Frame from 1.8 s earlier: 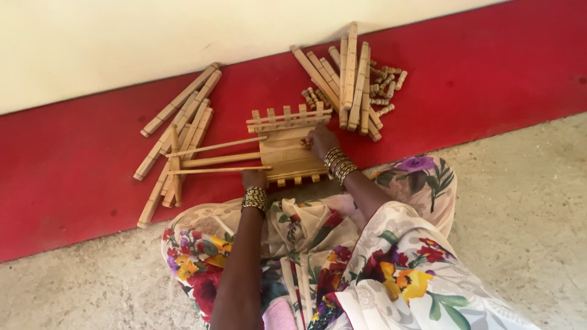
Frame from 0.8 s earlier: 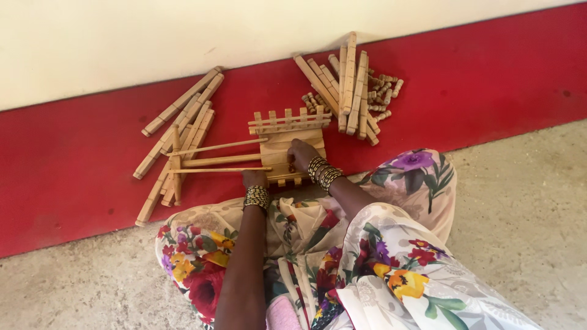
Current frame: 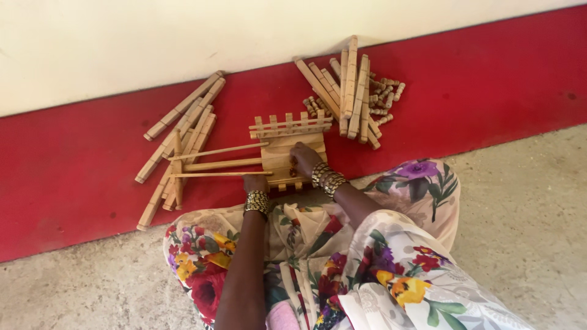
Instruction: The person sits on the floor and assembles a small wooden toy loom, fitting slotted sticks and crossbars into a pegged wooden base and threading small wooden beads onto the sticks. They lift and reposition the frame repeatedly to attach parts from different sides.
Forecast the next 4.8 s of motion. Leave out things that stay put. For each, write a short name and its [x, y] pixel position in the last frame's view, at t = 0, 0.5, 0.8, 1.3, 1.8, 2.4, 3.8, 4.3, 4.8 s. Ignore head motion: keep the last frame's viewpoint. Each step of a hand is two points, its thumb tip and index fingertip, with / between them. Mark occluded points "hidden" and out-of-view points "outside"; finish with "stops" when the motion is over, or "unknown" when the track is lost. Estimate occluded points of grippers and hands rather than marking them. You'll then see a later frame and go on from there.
small crumpled brown rag: [294, 166] [285, 148] [274, 153] [300, 171] [271, 176] [298, 158] [260, 144] hidden hidden
left hand: [261, 163]/[248, 165] [264, 174]/[251, 174] [264, 177]/[250, 176] [263, 176]/[252, 174] [259, 173]/[251, 173] [259, 173]/[247, 174] [264, 147]/[266, 140] [209, 151]/[209, 155] [211, 152]/[204, 154]
right hand: [290, 162]/[287, 158] [278, 139]/[276, 135] [265, 147]/[262, 142] [293, 170]/[295, 168] [262, 180]/[262, 178] [295, 151]/[291, 149] [294, 178]/[288, 154] [295, 178]/[290, 159] [295, 180]/[291, 158]

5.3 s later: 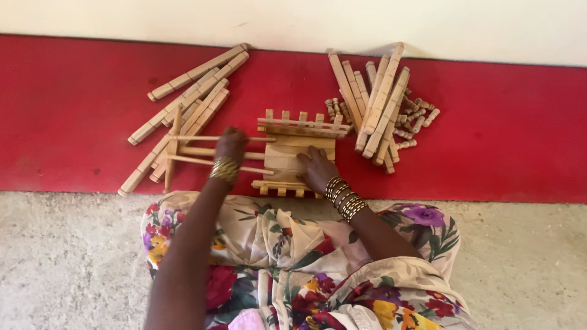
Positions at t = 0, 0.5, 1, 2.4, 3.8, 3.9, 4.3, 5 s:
small crumpled brown rag: hidden hidden hidden hidden [295, 153] [294, 154] [292, 154] [308, 167]
left hand: [246, 136]/[247, 138] [267, 156]/[267, 155] [196, 136]/[192, 137] [224, 136]/[221, 139] [301, 140]/[303, 148] [300, 144]/[299, 147] [289, 163]/[288, 154] [310, 195]/[306, 180]
right hand: [294, 177]/[295, 151] [293, 178]/[293, 149] [294, 176]/[294, 149] [294, 177]/[295, 152] [294, 148]/[291, 142] [293, 153]/[291, 145] [284, 170]/[278, 159] [303, 161]/[299, 160]

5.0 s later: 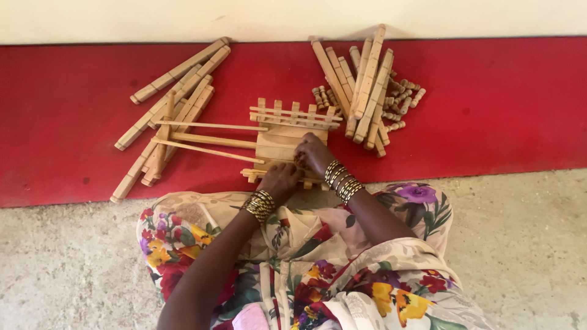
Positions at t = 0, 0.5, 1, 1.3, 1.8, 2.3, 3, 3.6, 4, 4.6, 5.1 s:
small crumpled brown rag: [300, 158] [304, 144] [282, 136] [276, 137] [307, 155] [288, 148] [303, 140] [305, 143] [311, 137] [302, 134] [307, 143]
left hand: [304, 186]/[299, 171] [304, 167]/[298, 161] [265, 144]/[263, 147] [266, 146]/[264, 146] [270, 148]/[269, 145] [272, 150]/[271, 150] stops
right hand: [295, 152]/[291, 151] [301, 137]/[300, 138] [273, 136]/[272, 127] [271, 145]/[263, 139] [306, 156]/[298, 152] [282, 148]/[283, 145] [307, 136]/[294, 134] [309, 145]/[295, 137] [311, 134]/[302, 118] [293, 134]/[295, 134] [303, 128]/[299, 118]

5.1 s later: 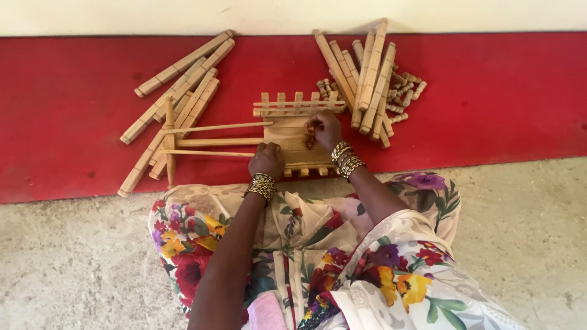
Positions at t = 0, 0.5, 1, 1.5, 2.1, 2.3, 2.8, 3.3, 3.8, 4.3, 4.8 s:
small crumpled brown rag: [311, 137] [300, 144] [303, 127] [301, 136] [301, 130] [302, 136] [286, 127] [265, 133] [258, 151] [180, 142] [256, 126]
left hand: [279, 144]/[278, 146] [280, 145]/[278, 146] [281, 148]/[279, 147] [302, 140]/[303, 126] [301, 138]/[302, 123] [303, 138]/[302, 122] [291, 127]/[289, 123] [269, 132]/[270, 132] [262, 149]/[265, 147] [198, 139]/[186, 139] [258, 121]/[259, 120]
right hand: [306, 122]/[303, 112] [298, 146]/[289, 137] [298, 130]/[293, 123] [291, 136]/[299, 129] [293, 133]/[292, 119] [294, 138]/[293, 126] [294, 152]/[294, 137] [263, 160]/[267, 162] [261, 152]/[263, 151] [260, 153]/[259, 152] [262, 155]/[258, 152]

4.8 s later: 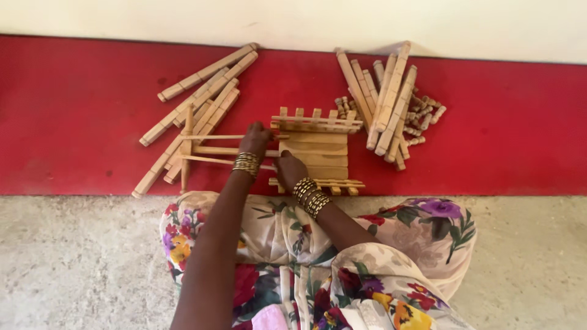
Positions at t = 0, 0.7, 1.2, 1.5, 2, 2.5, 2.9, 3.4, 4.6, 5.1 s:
small crumpled brown rag: [271, 137] [231, 153] [246, 149] [262, 151] [289, 153] [299, 155] [307, 156] [319, 158] [330, 159] [299, 168]
left hand: [273, 132]/[275, 131] [233, 145]/[237, 144] [252, 145]/[250, 143] [218, 144]/[215, 143] [298, 150]/[289, 139] [305, 172]/[293, 157] [301, 173]/[291, 160] [301, 171]/[292, 160] [297, 168]/[292, 157] [295, 169]/[291, 158]
right hand: [275, 166]/[271, 162] [276, 166]/[269, 164] [273, 164]/[270, 163] [273, 166]/[270, 158] [294, 160]/[290, 152] [309, 156]/[307, 153] [287, 137]/[282, 130] [310, 165]/[312, 158] [326, 161]/[320, 159] [295, 171]/[288, 161]

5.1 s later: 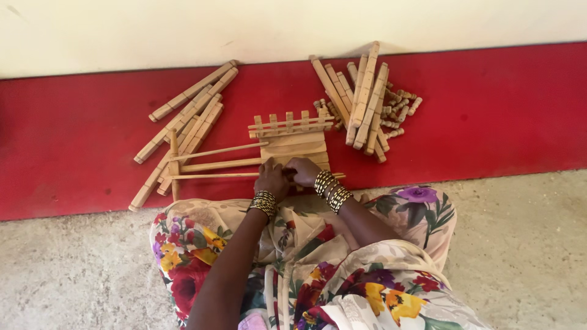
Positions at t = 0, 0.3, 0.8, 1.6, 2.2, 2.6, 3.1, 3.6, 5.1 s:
wooden toy frame with slatted rails and long poles: [275, 158] [275, 158] [275, 159] [277, 159] [278, 157] [278, 157] [278, 158] [275, 155] [287, 138]
small crumpled brown rag: [289, 172] [313, 167] [290, 170] [283, 146] [303, 170] [320, 163] [303, 169] [305, 167] [294, 100]
left hand: [286, 174]/[282, 165] [285, 176]/[281, 163] [286, 172]/[281, 166] [289, 168]/[277, 150] [287, 176]/[277, 155] [286, 174]/[277, 155] [217, 168]/[202, 170] [205, 147]/[210, 149] [277, 102]/[242, 63]
right hand: [285, 175]/[277, 167] [310, 164]/[308, 163] [292, 167]/[283, 165] [283, 146]/[271, 145] [302, 170]/[299, 167] [318, 160]/[318, 156] [302, 170]/[300, 169] [302, 169]/[300, 166] [285, 104]/[288, 91]

